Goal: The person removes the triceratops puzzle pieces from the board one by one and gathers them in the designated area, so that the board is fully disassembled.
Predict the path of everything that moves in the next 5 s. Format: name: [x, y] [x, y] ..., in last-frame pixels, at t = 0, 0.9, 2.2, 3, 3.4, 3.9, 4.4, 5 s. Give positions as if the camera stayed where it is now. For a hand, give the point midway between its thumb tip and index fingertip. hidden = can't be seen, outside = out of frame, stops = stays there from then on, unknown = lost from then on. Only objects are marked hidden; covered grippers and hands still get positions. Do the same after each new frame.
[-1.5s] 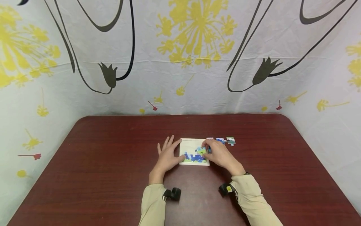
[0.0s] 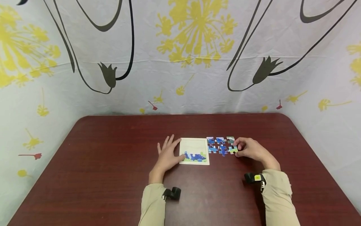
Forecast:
green and blue corner puzzle piece: [187, 156] [187, 156] [187, 156] [186, 155] [186, 155] [186, 155] [208, 151] [214, 159]
right hand: [238, 150] [240, 150] [190, 158] [190, 157] [190, 157] [190, 157] [214, 152] [219, 161]

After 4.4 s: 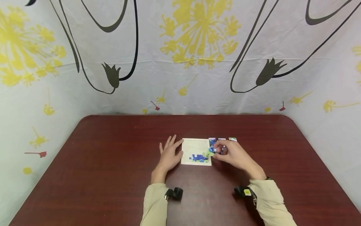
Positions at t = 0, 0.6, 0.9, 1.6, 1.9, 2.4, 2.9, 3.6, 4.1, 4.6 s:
green and blue corner puzzle piece: [211, 153] [216, 160] [216, 161] [215, 160] [215, 160] hidden hidden hidden hidden hidden
right hand: [217, 153] [222, 162] [221, 162] [221, 161] [220, 162] [215, 160] [202, 159] stops

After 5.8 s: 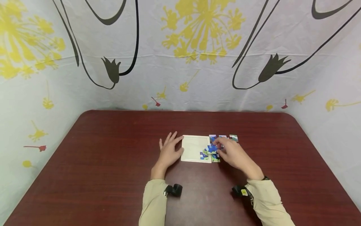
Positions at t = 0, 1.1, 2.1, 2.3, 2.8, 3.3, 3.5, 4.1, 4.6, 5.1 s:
dark blue puzzle piece with green edge: [212, 149] [228, 160] stops
right hand: [219, 148] [235, 159] [235, 158] [235, 158] [236, 156] [224, 153] [215, 155] [209, 158] stops

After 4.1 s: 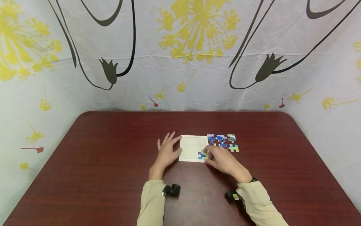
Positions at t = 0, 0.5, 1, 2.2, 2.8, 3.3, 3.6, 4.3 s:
blue and lime corner puzzle piece: [202, 155] [203, 156] [202, 156] [201, 155] [198, 156] [227, 152] [240, 157] [237, 159]
right hand: [207, 157] [208, 157] [207, 158] [207, 157] [203, 160] [232, 156] [246, 159] [242, 159]

